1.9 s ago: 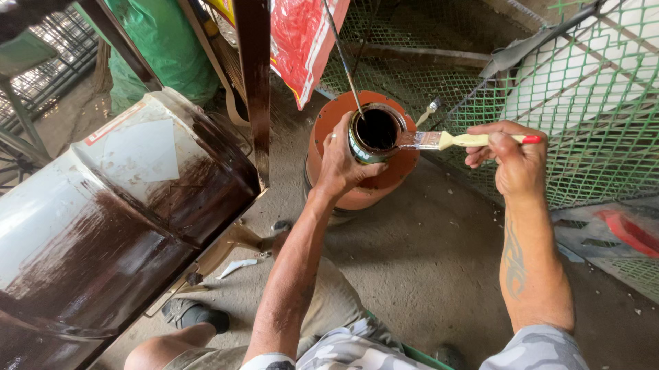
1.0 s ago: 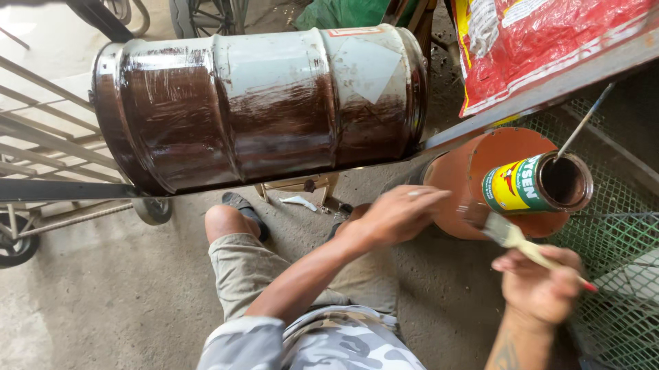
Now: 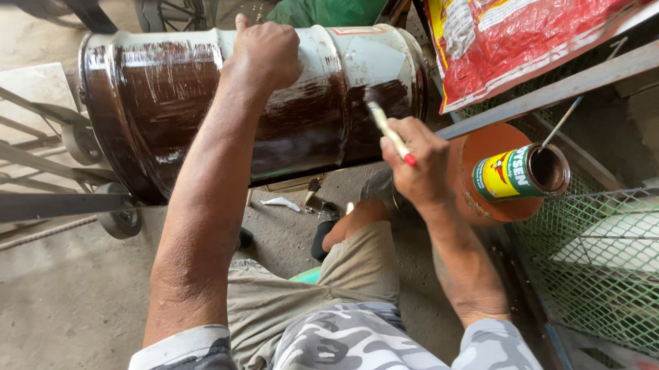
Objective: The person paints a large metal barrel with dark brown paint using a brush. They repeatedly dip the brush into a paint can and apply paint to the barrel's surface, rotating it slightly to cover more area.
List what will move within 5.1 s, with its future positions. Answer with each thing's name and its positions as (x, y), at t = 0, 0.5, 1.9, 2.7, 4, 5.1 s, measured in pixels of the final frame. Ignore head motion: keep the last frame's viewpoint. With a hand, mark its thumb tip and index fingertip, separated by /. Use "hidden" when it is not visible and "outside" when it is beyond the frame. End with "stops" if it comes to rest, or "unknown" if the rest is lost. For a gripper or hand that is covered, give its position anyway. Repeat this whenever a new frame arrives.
paintbrush with cream handle and red tip: (387, 128) (444, 100) (430, 105) (399, 131) (432, 69) (433, 58)
left hand: (283, 60)/(278, 64) (270, 54)/(287, 57) (272, 66)/(280, 72) (275, 64)/(282, 60) (279, 60)/(296, 55) (277, 61)/(295, 51)
right hand: (389, 133)/(394, 122) (446, 101)/(447, 97) (425, 107)/(431, 106) (409, 131)/(403, 129) (431, 61)/(433, 66) (431, 53)/(433, 60)

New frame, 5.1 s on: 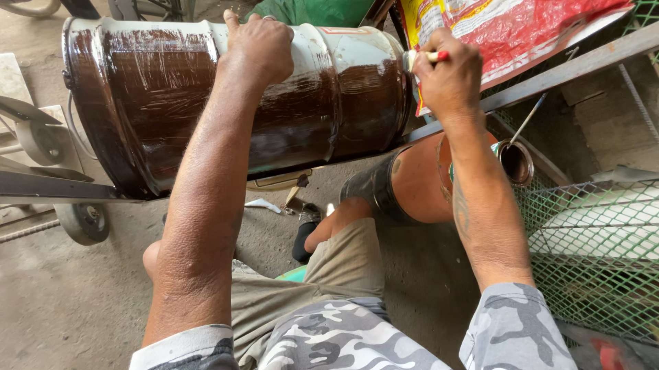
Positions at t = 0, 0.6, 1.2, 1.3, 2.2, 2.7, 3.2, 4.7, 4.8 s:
paintbrush with cream handle and red tip: (420, 59) (389, 69) (388, 53) (393, 51) (403, 45) (419, 41) (388, 42) (408, 103) (393, 110)
left hand: (266, 55)/(284, 46) (266, 55)/(283, 46) (274, 53)/(285, 48) (275, 52)/(286, 48) (273, 54)/(287, 49) (277, 56)/(289, 45) (269, 60)/(286, 42) (279, 46)/(283, 39) (274, 51)/(271, 56)
right hand: (418, 54)/(420, 60) (389, 66)/(394, 70) (399, 38)/(394, 48) (402, 36)/(398, 46) (409, 33)/(406, 43) (424, 27)/(425, 35) (381, 33)/(390, 35) (406, 101)/(411, 98) (394, 113)/(398, 108)

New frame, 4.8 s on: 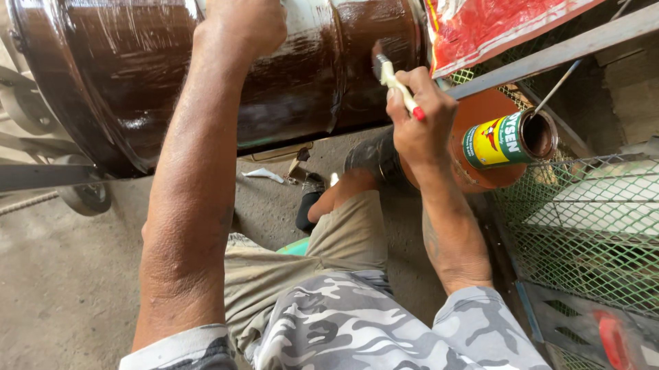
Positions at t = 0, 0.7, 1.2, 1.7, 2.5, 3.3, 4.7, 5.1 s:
paintbrush with cream handle and red tip: (394, 84) (425, 112) (380, 148) (425, 138) (416, 137) (360, 161) (433, 110) (426, 99)
left hand: (262, 20)/(260, 26) (261, 21)/(265, 19) (262, 17)/(266, 24) (266, 16)/(266, 21) (266, 21)/(268, 18) (261, 12)/outside (260, 13)/(274, 6) (261, 10)/(274, 6)
right hand: (395, 88)/(400, 82) (425, 122)/(431, 113) (389, 159)/(387, 148) (424, 148)/(430, 139) (411, 150)/(418, 139) (363, 172)/(366, 159) (432, 119)/(439, 109) (420, 119)/(428, 105)

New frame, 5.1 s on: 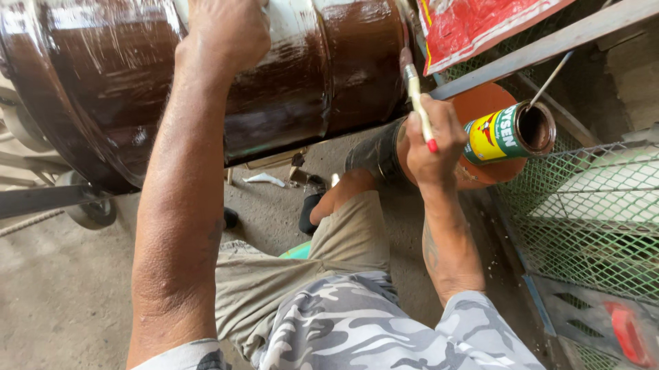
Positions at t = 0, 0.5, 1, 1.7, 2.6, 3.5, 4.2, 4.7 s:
paintbrush with cream handle and red tip: (416, 98) (391, 136) (371, 101) (380, 57) (405, 18) outside outside outside
left hand: (246, 15)/(259, 10) (253, 15)/(264, 8) (245, 26)/(262, 10) (247, 30)/(264, 12) (247, 32)/(264, 13) (254, 33)/(267, 17) (252, 33)/(267, 15) (247, 39)/(265, 17)
right hand: (411, 118)/(418, 103) (396, 132)/(402, 117) (381, 107)/(379, 99) (378, 51)/(386, 48) (406, 1)/(410, 10) outside outside outside

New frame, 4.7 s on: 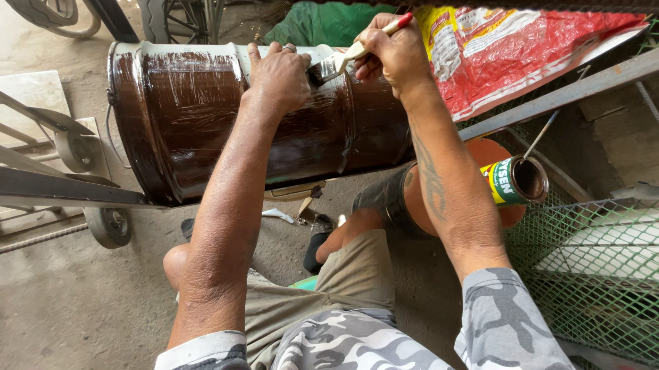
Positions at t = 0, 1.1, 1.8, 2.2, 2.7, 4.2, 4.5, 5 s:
paintbrush with cream handle and red tip: (355, 50) (402, 62) (434, 60) (412, 71) (390, 81) (379, 73) (391, 90) (432, 104)
right hand: (368, 31)/(368, 47) (415, 44)/(413, 53) (441, 44)/(440, 50) (412, 60)/(415, 68) (388, 71)/(395, 73) (380, 62)/(378, 70) (394, 78)/(390, 86) (436, 94)/(438, 98)

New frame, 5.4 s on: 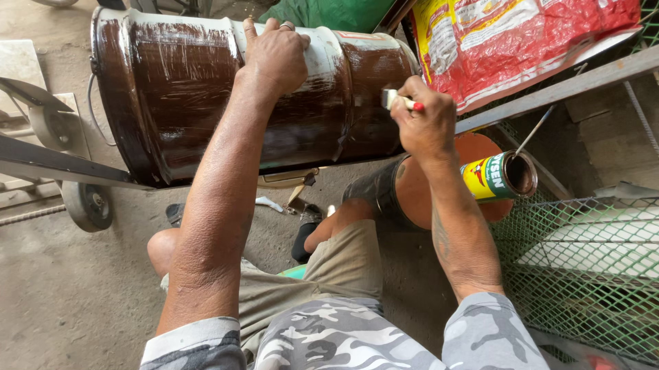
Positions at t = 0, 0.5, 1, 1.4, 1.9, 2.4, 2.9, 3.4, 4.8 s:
paintbrush with cream handle and red tip: (399, 102) (401, 109) (440, 123) (379, 148) (426, 148) (376, 161) (432, 160) (361, 181) (555, 230)
left hand: (283, 58)/(306, 43) (282, 57)/(304, 41) (282, 56)/(306, 39) (281, 53)/(306, 40) (299, 41)/(306, 38) (302, 38)/(308, 28) (301, 43)/(309, 29) (299, 44)/(309, 30) (294, 45)/(300, 31)
right hand: (394, 97)/(402, 97) (415, 105)/(408, 104) (435, 121)/(441, 121) (377, 156)/(381, 145) (430, 155)/(433, 148) (370, 170)/(377, 156) (431, 169)/(437, 161) (364, 200)/(366, 191) (573, 242)/(562, 232)

